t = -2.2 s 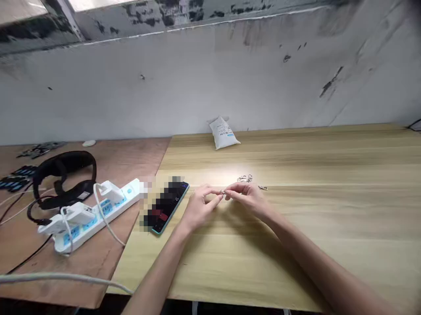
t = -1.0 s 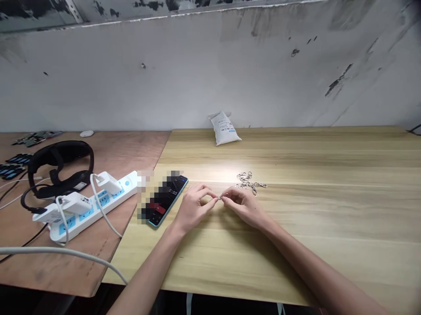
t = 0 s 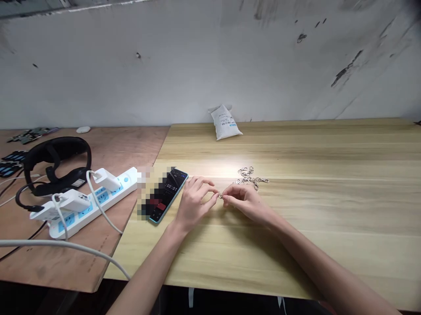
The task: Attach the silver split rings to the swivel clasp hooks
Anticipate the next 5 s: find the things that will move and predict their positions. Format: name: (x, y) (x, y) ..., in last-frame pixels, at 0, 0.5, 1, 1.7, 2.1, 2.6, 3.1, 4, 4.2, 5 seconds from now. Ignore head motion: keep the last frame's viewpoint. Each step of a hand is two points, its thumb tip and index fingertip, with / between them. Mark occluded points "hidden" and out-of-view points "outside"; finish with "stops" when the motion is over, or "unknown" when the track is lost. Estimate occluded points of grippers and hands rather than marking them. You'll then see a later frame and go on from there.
silver swivel clasp hook: (222, 197) (223, 196) (220, 194) (223, 194) (228, 193) (220, 194) (225, 196) (234, 212) stops
left hand: (217, 193)/(217, 194) (220, 194)/(220, 195) (221, 196)/(221, 198) (216, 192)/(220, 194) (216, 192)/(218, 194) (214, 191)/(217, 191) (216, 195)/(218, 197) (25, 52)/(79, 65) (214, 143)/(215, 146) (230, 186)/(232, 188)
right hand: (222, 197)/(220, 201) (223, 196)/(218, 197) (224, 195)/(218, 196) (223, 195)/(218, 187) (223, 197)/(226, 200) (221, 199)/(220, 196) (230, 193)/(226, 197) (238, 181)/(235, 183) (238, 182)/(237, 185) (235, 183)/(231, 182)

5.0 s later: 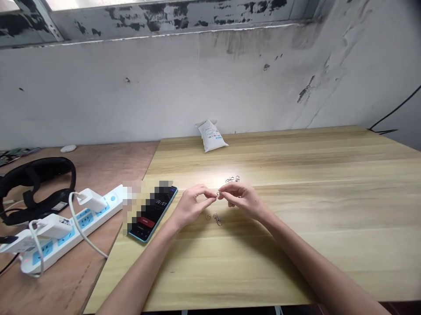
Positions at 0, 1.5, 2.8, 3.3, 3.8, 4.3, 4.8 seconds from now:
silver swivel clasp hook: (220, 195) (213, 203) (212, 203) (217, 220) (230, 220) stops
silver swivel clasp hook: hidden hidden hidden hidden (233, 189) (228, 190) (221, 193)
small silver split ring: (208, 217) (208, 217) (208, 217) (209, 217) (207, 207) (205, 206) (203, 205)
small silver split ring: (217, 195) (211, 201) (206, 196) hidden hidden hidden hidden
left hand: (217, 198)/(219, 200) (211, 202)/(213, 205) (204, 197)/(204, 200) (208, 214)/(208, 210) (205, 208)/(209, 209) (209, 201)/(213, 198) (220, 200)/(220, 200)
right hand: (221, 194)/(219, 193) (217, 204)/(212, 210) (216, 203)/(212, 204) (222, 223)/(220, 222) (235, 193)/(238, 199) (230, 186)/(230, 188) (222, 190)/(223, 191)

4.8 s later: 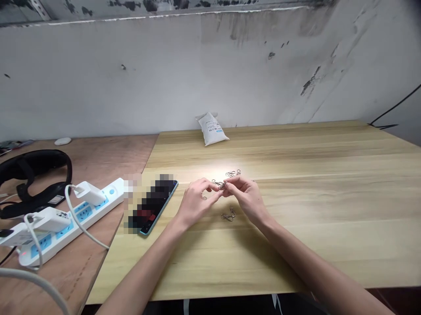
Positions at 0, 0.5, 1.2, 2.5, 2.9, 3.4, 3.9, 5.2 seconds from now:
silver swivel clasp hook: (222, 186) (221, 188) (220, 191) (213, 195) (218, 193) (217, 196) (240, 213) (240, 213)
small silver split ring: hidden (216, 189) hidden (211, 190) (216, 192) (212, 196) (202, 198) hidden
left hand: (222, 193)/(221, 193) (213, 189)/(214, 192) (217, 194)/(221, 194) (210, 190)/(211, 192) (214, 192)/(216, 194) (211, 196)/(211, 200) (200, 199)/(200, 204) (212, 191)/(212, 193)
right hand: (224, 183)/(224, 184) (224, 185)/(226, 189) (222, 192)/(218, 194) (217, 201)/(214, 204) (218, 196)/(219, 202) (225, 195)/(216, 198) (219, 186)/(219, 185) (214, 190)/(207, 188)

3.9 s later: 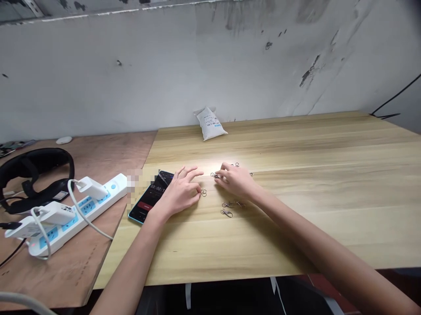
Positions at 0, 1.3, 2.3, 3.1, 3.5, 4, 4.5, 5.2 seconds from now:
silver swivel clasp hook: (216, 175) (213, 182) (213, 182) (213, 184) (213, 183) (215, 181) (222, 197) (233, 201)
small silver split ring: (212, 174) (210, 180) hidden (209, 184) (210, 183) (210, 182) (202, 185) hidden
left hand: (199, 192)/(200, 197) (211, 183)/(210, 185) (210, 183)/(212, 184) (207, 182)/(208, 186) (209, 183)/(208, 187) (208, 184)/(209, 186) (200, 185)/(200, 188) (203, 187)/(203, 191)
right hand: (218, 180)/(218, 178) (212, 182)/(206, 181) (213, 182)/(210, 183) (214, 185)/(212, 189) (222, 183)/(213, 186) (217, 180)/(216, 183) (224, 195)/(221, 193) (234, 171)/(234, 174)

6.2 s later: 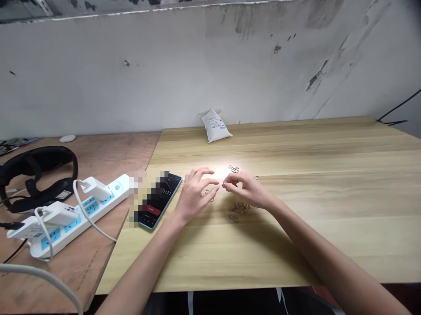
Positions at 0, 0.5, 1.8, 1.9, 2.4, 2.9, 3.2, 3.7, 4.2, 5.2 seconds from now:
silver swivel clasp hook: (223, 185) (220, 187) (217, 185) (219, 186) (223, 205) (224, 208) stops
silver swivel clasp hook: hidden hidden hidden hidden hidden (236, 170) (233, 172) (231, 175) (220, 183) (219, 186)
left hand: (217, 187)/(220, 184) (217, 187)/(219, 190) (213, 184)/(215, 186) (213, 184)/(215, 186) (209, 190)/(210, 192) (208, 191)/(207, 194) (209, 190)/(209, 194) (210, 189)/(213, 190) (217, 184)/(219, 182) (216, 184)/(217, 184)
right hand: (224, 184)/(227, 192) (222, 186)/(224, 192) (219, 189)/(218, 194) (223, 187)/(224, 189) (230, 203)/(223, 206) (239, 170)/(237, 169) (235, 172)/(238, 174) (232, 172)/(231, 175) (221, 183)/(218, 184) (219, 191)/(214, 191)

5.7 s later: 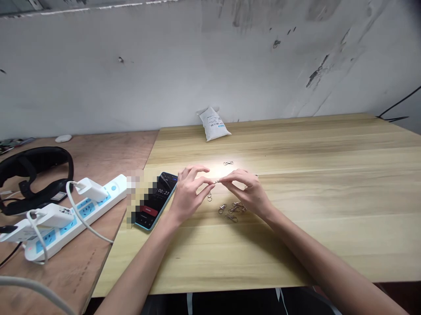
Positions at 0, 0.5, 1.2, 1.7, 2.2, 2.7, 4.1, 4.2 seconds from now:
silver swivel clasp hook: (218, 181) (217, 183) (218, 185) (216, 182) (215, 183) (217, 191) (231, 196) (231, 196)
small silver split ring: (215, 182) (215, 183) (216, 184) (215, 187) (214, 189) (212, 192) hidden hidden
left hand: (213, 184)/(213, 185) (214, 185)/(215, 186) (214, 185)/(214, 187) (215, 183)/(215, 185) (212, 184)/(211, 185) (212, 192)/(212, 194) (197, 212)/(202, 206) (194, 210)/(199, 208)
right hand: (224, 182)/(218, 183) (222, 186)/(218, 186) (220, 186)/(220, 189) (215, 186)/(216, 183) (220, 186)/(217, 189) (222, 191)/(220, 194) (233, 164)/(231, 165) (233, 165)/(231, 165)

